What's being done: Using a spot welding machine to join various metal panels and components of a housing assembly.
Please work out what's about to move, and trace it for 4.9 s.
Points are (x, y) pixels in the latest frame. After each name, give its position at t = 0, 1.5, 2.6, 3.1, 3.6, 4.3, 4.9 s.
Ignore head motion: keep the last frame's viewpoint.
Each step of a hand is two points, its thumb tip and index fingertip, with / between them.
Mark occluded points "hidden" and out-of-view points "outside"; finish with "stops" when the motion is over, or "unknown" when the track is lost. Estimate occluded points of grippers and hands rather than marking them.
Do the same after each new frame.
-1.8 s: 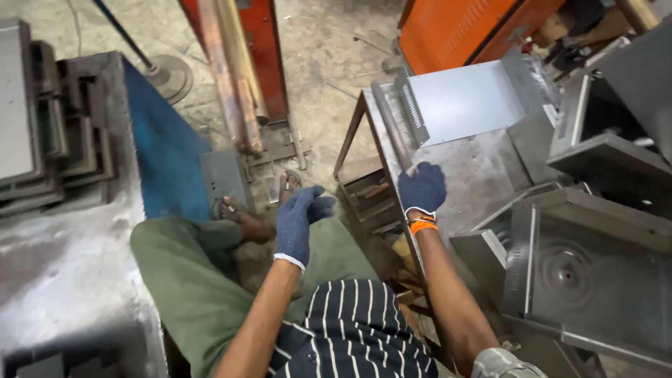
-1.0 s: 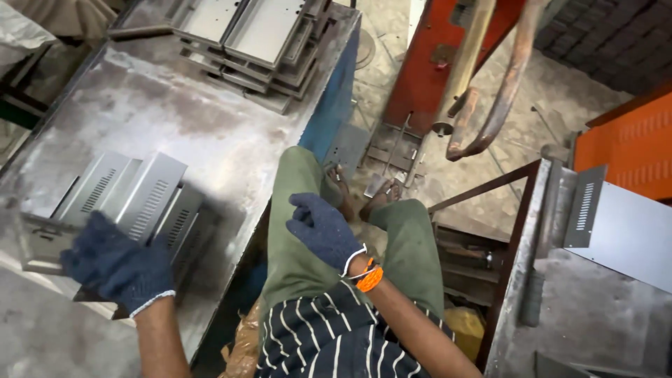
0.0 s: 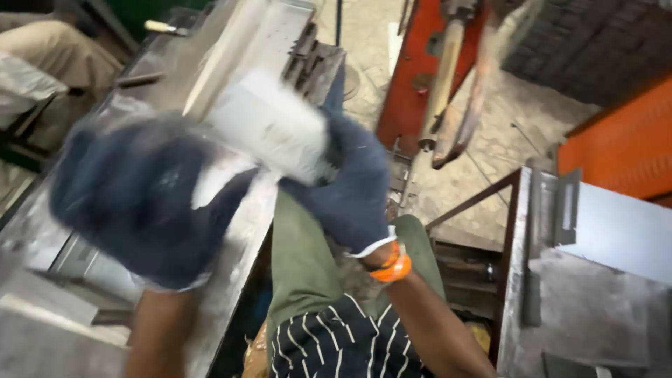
vented metal housing panel with embossed rings: (247, 105) (480, 129) (479, 121) (474, 118) (459, 117) (463, 115) (458, 120)
narrow metal side tray with holes: (281, 37) (281, 37) (330, 97) (370, 129) (371, 138) (380, 128) (389, 110)
left hand: (283, 174)/(249, 127) (382, 138)/(386, 141) (316, 157)/(331, 154) (368, 183)/(388, 184) (364, 170)/(380, 178) (364, 157)/(381, 176) (377, 146)/(404, 153)
right hand: (280, 179)/(325, 108) (436, 207)/(448, 196) (447, 192)/(445, 182) (439, 197)/(448, 188) (431, 200)/(435, 192) (442, 196)/(443, 188) (431, 198)/(433, 188)

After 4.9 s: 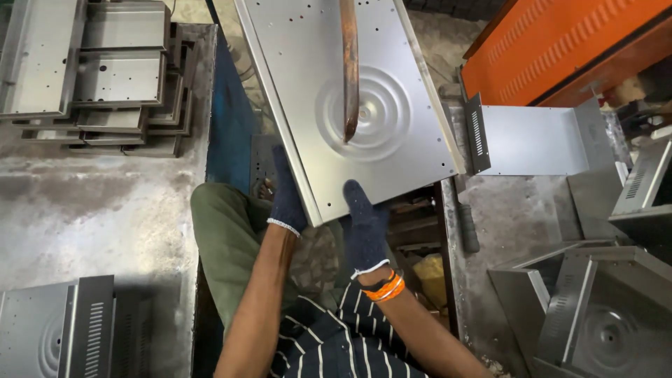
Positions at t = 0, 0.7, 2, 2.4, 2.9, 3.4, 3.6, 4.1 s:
vented metal housing panel with embossed rings: (352, 100) (348, 98) (372, 63) (377, 59) (382, 55) (388, 61) stops
narrow metal side tray with holes: (275, 110) (278, 114) (310, 57) (317, 54) (319, 51) (319, 62) (321, 63) (319, 67)
left hand: (278, 153)/(312, 148) (316, 173)/(283, 134) (316, 111)/(308, 68) (313, 104)/(305, 67) (316, 101)/(308, 63) (321, 102)/(311, 72) stops
right hand: (350, 194)/(349, 181) (359, 209)/(363, 189) (448, 109)/(437, 101) (448, 105)/(438, 100) (455, 108)/(448, 103) (466, 105)/(461, 101) (472, 105)/(464, 100) (473, 104)/(466, 101)

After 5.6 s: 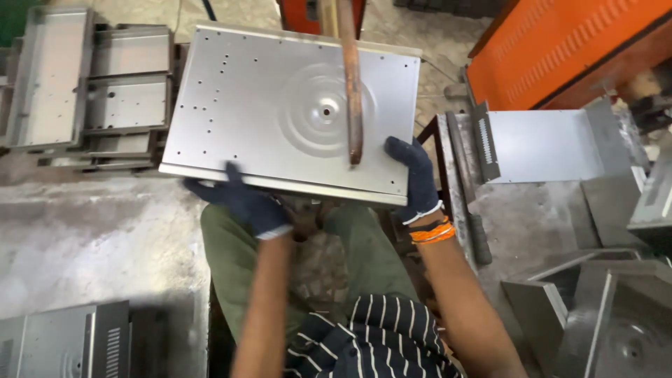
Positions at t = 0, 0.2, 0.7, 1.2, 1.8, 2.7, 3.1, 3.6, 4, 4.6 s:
vented metal housing panel with embossed rings: (294, 113) (298, 123) (391, 104) (412, 98) (418, 99) (433, 97) (431, 99) (401, 90) (394, 101) (336, 106)
narrow metal side tray with holes: (284, 187) (296, 198) (395, 182) (420, 177) (424, 175) (444, 171) (447, 171) (415, 164) (402, 175) (342, 183)
left hand: (232, 164)/(184, 176) (170, 165)/(171, 148) (296, 139)/(283, 110) (322, 138)/(304, 108) (327, 142)/(307, 116) (383, 179)/(324, 114) (383, 184)/(326, 120) (349, 181)/(312, 126) (338, 179)/(300, 133) (281, 186)/(248, 145)
right hand: (395, 146)/(383, 131) (391, 149)/(376, 126) (497, 139)/(492, 128) (523, 127)/(512, 121) (514, 131)/(511, 119) (536, 114)/(527, 110) (530, 119)/(525, 112) (508, 107)/(502, 101) (484, 124)/(483, 112) (438, 130)/(438, 110)

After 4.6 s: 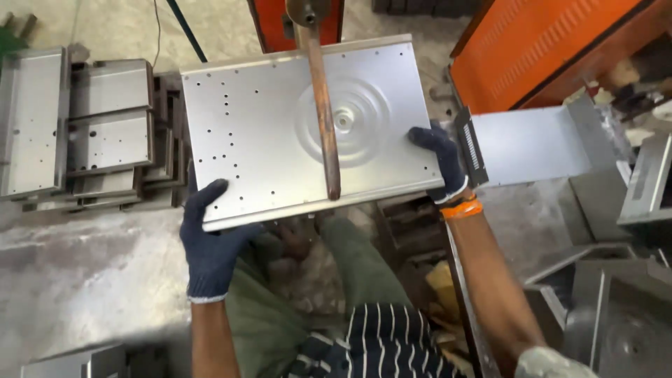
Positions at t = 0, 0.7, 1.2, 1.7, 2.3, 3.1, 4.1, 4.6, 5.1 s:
vented metal housing panel with embossed rings: (312, 131) (281, 134) (237, 135) (237, 146) (367, 151) (364, 160) (378, 162) (378, 165) (361, 140)
narrow metal side tray with holes: (323, 208) (287, 210) (242, 211) (240, 220) (358, 217) (301, 182) (314, 192) (313, 199) (294, 165)
left hand: (262, 217)/(224, 178) (226, 222)/(188, 190) (166, 216)/(139, 188) (103, 224)/(127, 193) (269, 189)/(284, 176) (298, 133)/(297, 133) (299, 138)/(307, 145) (297, 140)/(304, 142) (278, 109)/(287, 122)
right hand: (418, 147)/(416, 127) (385, 145)/(367, 134) (346, 140)/(330, 122) (348, 149)/(333, 131) (434, 196)/(426, 188) (327, 132)/(356, 147) (333, 142)/(361, 154) (332, 146)/(364, 159) (319, 122)/(343, 133)

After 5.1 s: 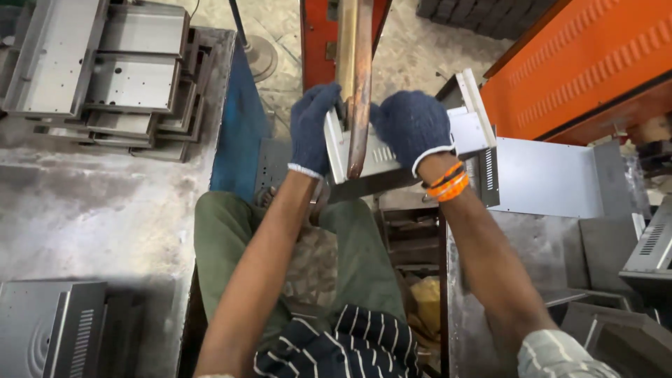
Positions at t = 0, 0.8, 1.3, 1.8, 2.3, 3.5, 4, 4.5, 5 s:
vented metal housing panel with embossed rings: (407, 142) (417, 147) (421, 180) (353, 260) (299, 228) (290, 151) (293, 152) (289, 154) (294, 149)
narrow metal side tray with holes: (334, 152) (341, 164) (340, 202) (352, 243) (385, 254) (369, 181) (370, 181) (368, 183) (372, 178)
left hand: (332, 93)/(337, 108) (337, 106)/(342, 115) (326, 135)/(337, 142) (236, 218)/(247, 226) (331, 198)/(304, 223) (330, 119)/(302, 136) stops
right hand: (369, 115)/(389, 131) (375, 118)/(397, 137) (375, 151)/(405, 169) (501, 223)/(476, 243) (424, 206)/(407, 183) (364, 135)/(368, 122) (368, 131)/(368, 117) (373, 135)/(378, 118) (372, 130)/(370, 121)

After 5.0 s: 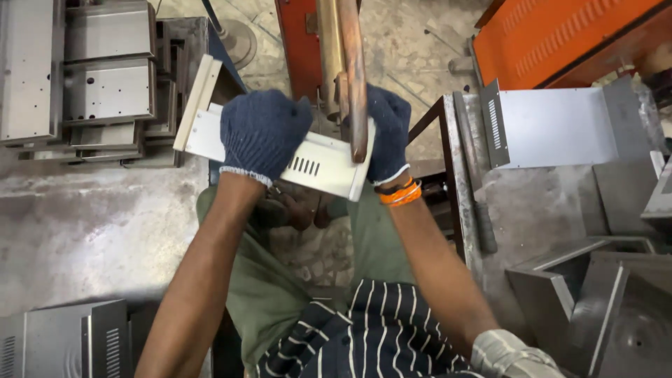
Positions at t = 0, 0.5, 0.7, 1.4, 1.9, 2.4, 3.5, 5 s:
vented metal housing panel with embossed rings: (275, 145) (275, 129) (276, 129) (269, 127) (267, 158) (345, 307) outside hidden
narrow metal side tray with holes: (363, 163) (364, 137) (364, 136) (358, 139) (362, 167) (480, 311) outside hidden
vented metal housing panel with embossed rings: (61, 342) (61, 342) (61, 342) (61, 342) (61, 342) hidden hidden outside
left hand: (307, 106)/(285, 133) (305, 78)/(286, 104) (307, 78)/(286, 102) (304, 87)/(283, 106) (300, 109)/(275, 133) (401, 263)/(361, 277) outside (131, 358)/(97, 369)
right hand: (356, 111)/(351, 101) (366, 73)/(359, 88) (367, 71)/(359, 85) (347, 106)/(357, 79) (411, 79)/(370, 101) (463, 205)/(466, 219) outside (227, 341)/(205, 321)

